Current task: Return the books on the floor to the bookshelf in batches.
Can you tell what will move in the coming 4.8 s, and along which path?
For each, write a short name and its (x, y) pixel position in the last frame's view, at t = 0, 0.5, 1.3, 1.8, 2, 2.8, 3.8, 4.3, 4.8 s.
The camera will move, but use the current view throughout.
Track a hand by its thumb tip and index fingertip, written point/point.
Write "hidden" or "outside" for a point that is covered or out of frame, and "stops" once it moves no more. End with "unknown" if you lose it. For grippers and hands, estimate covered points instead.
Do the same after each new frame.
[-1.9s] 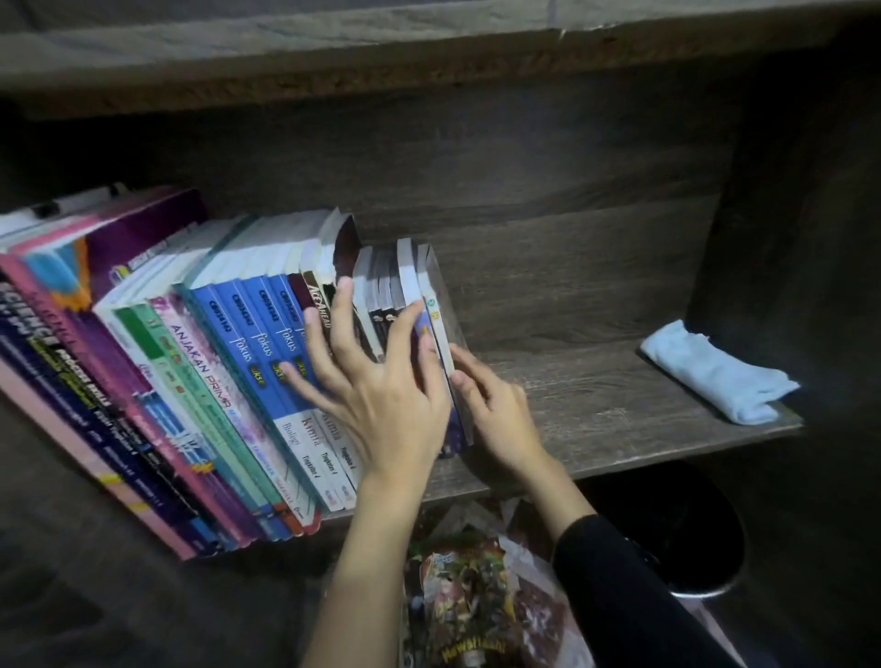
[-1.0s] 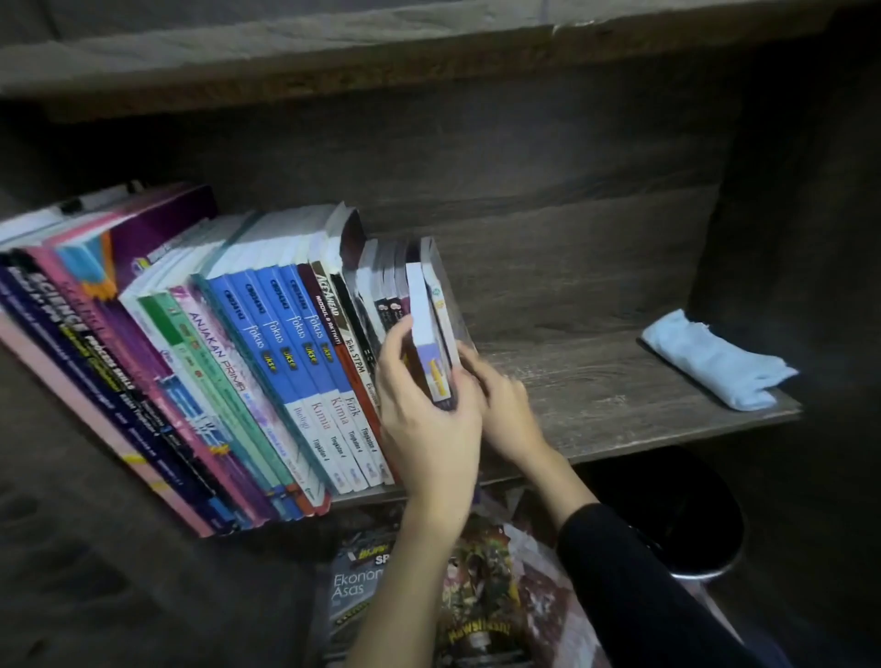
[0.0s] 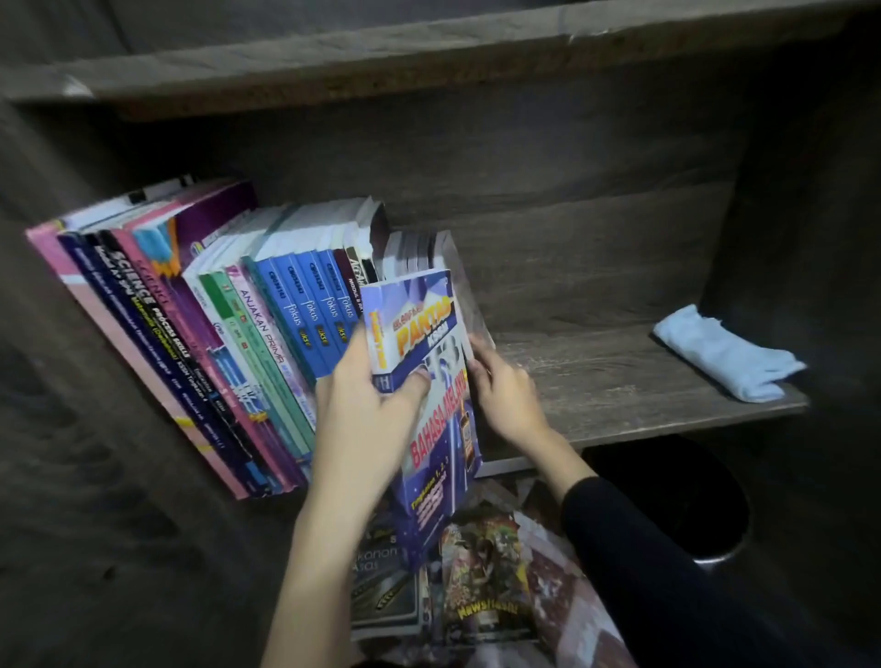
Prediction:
purple Bahasa Melayu book: (429, 406) (356, 406) (394, 384) (420, 344) (398, 356) (429, 325) (426, 355) (430, 360) (424, 349)
pastel comic with white spine: (465, 310) (472, 383) (480, 365) (491, 362) (496, 355) (503, 353) (470, 327) (467, 328) (466, 335)
bunch of comics with yellow, red and pink spines: (416, 253) (436, 363) (455, 355) (481, 349) (478, 342) (487, 339) (450, 342) stops
left hand: (427, 365)/(416, 335) (346, 337)/(319, 298) (386, 323)/(360, 279) (401, 282)/(385, 228) (388, 292)/(374, 243) (437, 326)/(393, 280) (454, 387)/(383, 281) (445, 388)/(389, 280) (439, 378)/(391, 277)
right hand: (470, 358)/(467, 330) (409, 302)/(408, 248) (432, 300)/(438, 280) (460, 294)/(456, 278) (466, 292)/(468, 268) (472, 289)/(475, 268) (472, 411)/(489, 356) (458, 426)/(472, 355) (473, 429)/(473, 355)

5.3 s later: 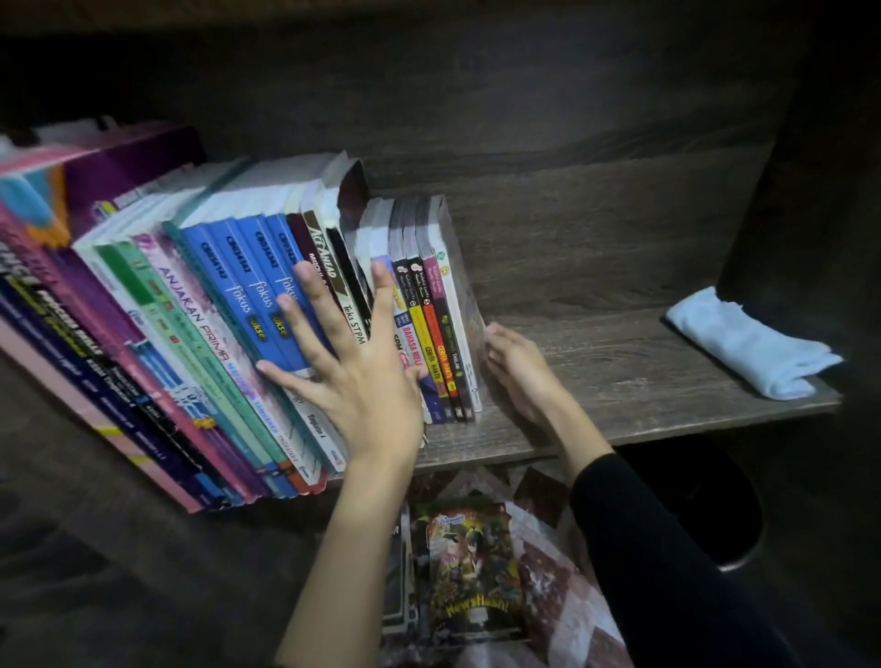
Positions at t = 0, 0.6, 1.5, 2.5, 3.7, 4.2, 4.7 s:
pastel comic with white spine: (458, 320) (466, 294) (458, 321) (460, 318) (460, 310) stops
Newsflash comic with green back: (474, 572) (474, 572) (474, 572) (474, 572) (474, 572) (476, 572) (461, 551)
left hand: (424, 373)/(376, 261) (432, 370)/(376, 260) (439, 310)/(405, 236) (367, 317)/(398, 234) (414, 511)/(420, 501) (455, 576)/(441, 565) (454, 578)/(408, 575)
right hand: (482, 338)/(469, 334) (456, 290)/(436, 315) (472, 428)/(459, 335) (429, 423)/(465, 333) (537, 564)/(535, 540) (500, 582)/(509, 571) (481, 582)/(505, 557)

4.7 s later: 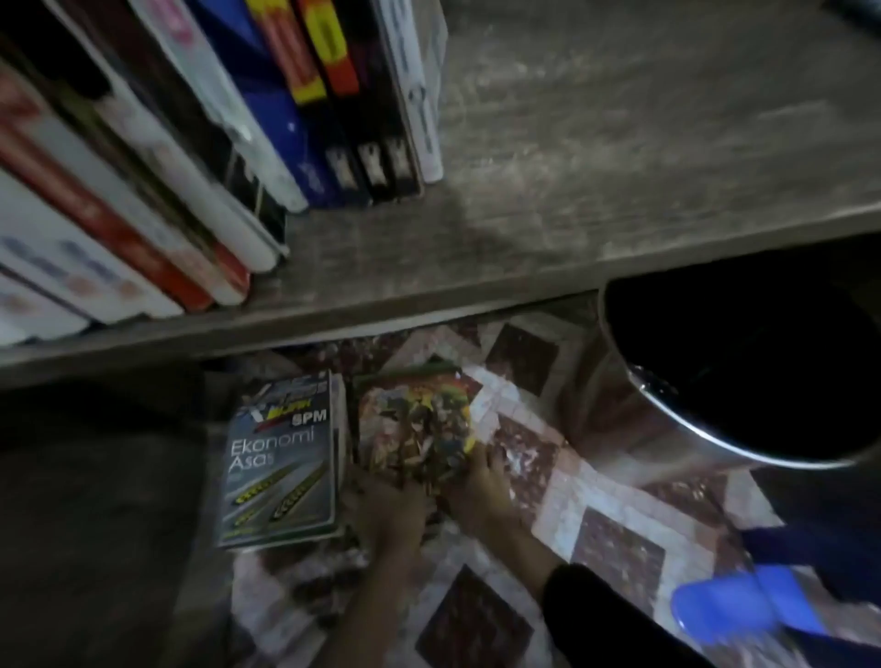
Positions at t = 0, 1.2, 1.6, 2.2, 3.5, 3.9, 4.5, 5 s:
Newsflash comic with green back: (417, 438) (447, 450) (533, 490) hidden outside hidden outside outside
green and grey Concise book: hidden (469, 516) (562, 537) outside (703, 220) outside (849, 59) (799, 66)
left hand: (407, 474)/(347, 472) (395, 434)/(399, 447) (441, 489)/(462, 516) unknown
right hand: (444, 476)/(475, 442) (469, 435)/(504, 428) (560, 451)/(582, 454) unknown

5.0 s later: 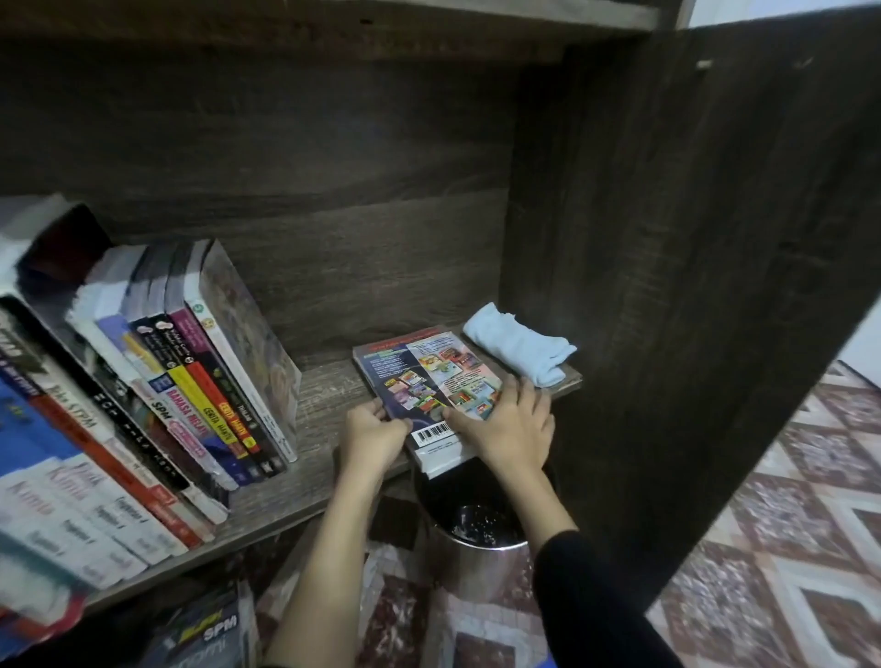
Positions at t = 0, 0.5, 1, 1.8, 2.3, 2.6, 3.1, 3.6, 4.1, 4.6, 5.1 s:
Newsflash comic with green back: (443, 461) (443, 461) (443, 461) (443, 461) (443, 461) (443, 461) (443, 461) (440, 397) (436, 398) (435, 375) (416, 315)
green and grey Concise book: (431, 383) (432, 390) (433, 350) (267, 371) (260, 363) (260, 353) (263, 346) stops
left hand: (411, 420)/(408, 402) (404, 414)/(405, 410) (373, 380)/(366, 352) (293, 370)/(231, 265) (261, 359)/(207, 267) (251, 339)/(200, 253) (255, 336)/(205, 233) (380, 388)/(367, 398) (391, 425)/(385, 432) (379, 416)/(403, 397) (342, 340)/(325, 305)
right hand: (441, 405)/(515, 371) (445, 408)/(491, 393) (450, 390)/(472, 354) (290, 442)/(288, 396) (287, 485)/(280, 402) (286, 459)/(294, 408) (336, 431)/(308, 403) (481, 378)/(510, 384) (457, 403)/(491, 399) (466, 389)/(484, 365) (443, 348)/(446, 307)

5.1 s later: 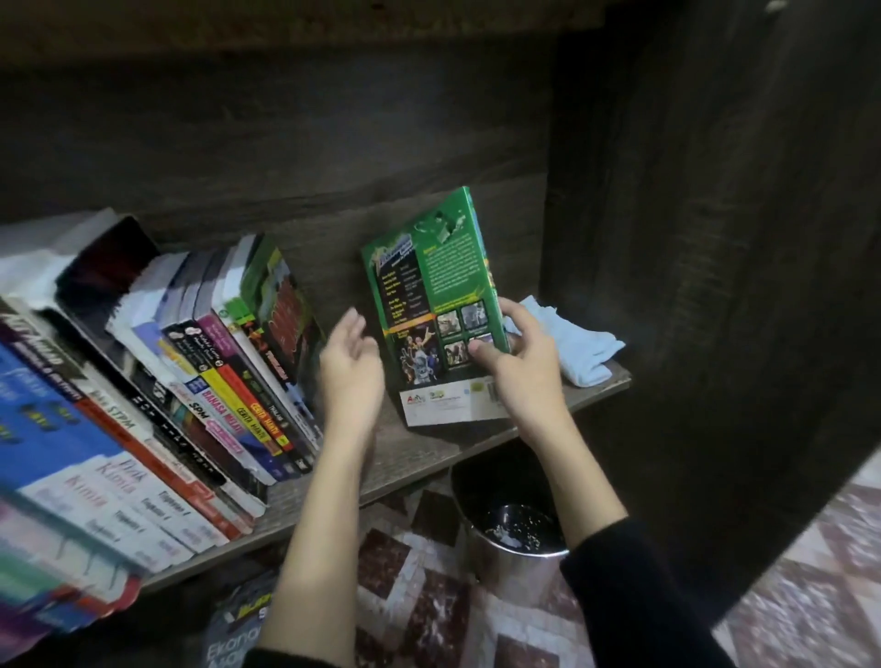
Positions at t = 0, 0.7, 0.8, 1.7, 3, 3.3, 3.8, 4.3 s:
pastel comic with white spine: (274, 386) (274, 386) (274, 386) (274, 386) (272, 358) (295, 439) (290, 442) (239, 493)
Newsflash comic with green back: (438, 314) (300, 357) (298, 357) (306, 353) (294, 334) (298, 333) (303, 337) (246, 255)
left hand: (369, 339)/(354, 304) (313, 358)/(270, 258) (305, 362)/(268, 262) (200, 329)/(199, 253) (246, 358)/(228, 343) (222, 366)/(196, 340) (247, 387)/(204, 294) (83, 440)/(45, 330)
right hand: (472, 347)/(475, 304) (331, 427)/(319, 376) (317, 433)/(320, 382) (326, 453)/(328, 385) (292, 364)/(294, 323) (289, 362)/(294, 324) (292, 368)/(297, 328) (284, 391)/(284, 349)

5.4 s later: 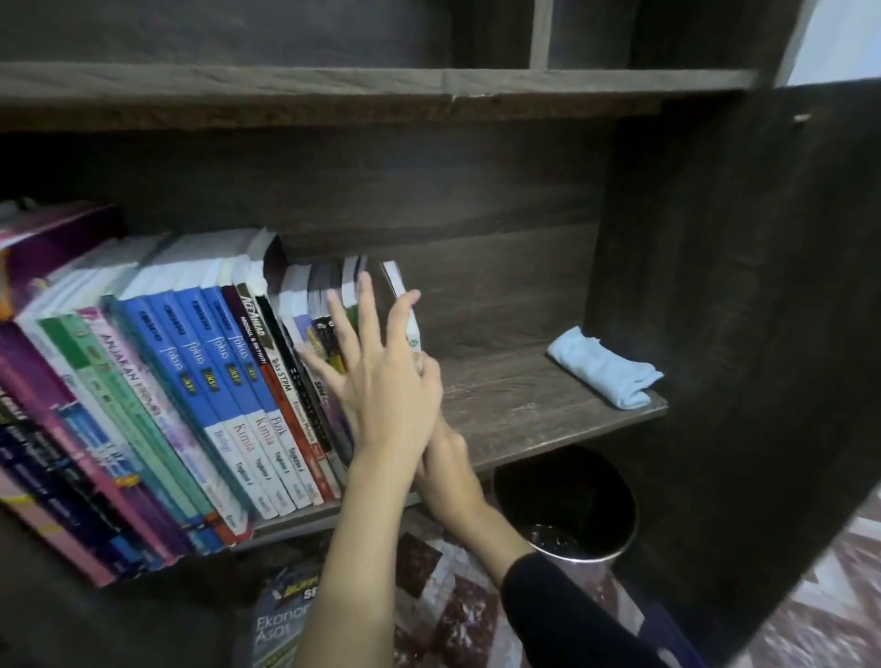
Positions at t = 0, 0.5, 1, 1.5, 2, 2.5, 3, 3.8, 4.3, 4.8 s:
purple Bahasa Melayu book: (310, 337) (310, 337) (310, 337) (310, 337) (310, 337) (310, 337) (310, 337) (310, 337) (322, 380) (334, 421)
pastel comic with white spine: (413, 337) (394, 350) (395, 365) (393, 361) (394, 359) (394, 342) (398, 355) (391, 349) (384, 338) (400, 411)
bunch of comics with yellow, red and pink spines: (330, 335) (330, 335) (330, 335) (330, 335) (330, 335) (330, 335) (330, 335) (330, 335) (330, 335) (349, 432)
Newsflash comic with green back: (363, 269) (361, 271) (377, 344) (377, 344) (377, 344) (377, 344) (377, 338) (375, 347) (368, 360) (378, 428)
green and grey Concise book: (350, 282) (348, 273) (368, 332) (361, 335) (362, 334) (365, 330) (367, 380) (353, 367) (274, 420) (171, 455)
left hand: (417, 349)/(413, 283) (392, 348)/(363, 277) (369, 352)/(352, 276) (366, 352)/(329, 272) (370, 352)/(340, 285) (406, 358)/(372, 327) (383, 362)/(359, 327) (373, 376)/(309, 296) (256, 362)/(143, 218) (142, 376)/outside
right hand: (396, 430)/(410, 386) (396, 394)/(389, 355) (398, 397)/(387, 374) (393, 375)/(387, 362) (392, 408)/(387, 354) (403, 409)/(400, 367) (403, 412)/(401, 368) (401, 404)/(396, 362) (369, 382)/(392, 302) (303, 352)/(286, 298)

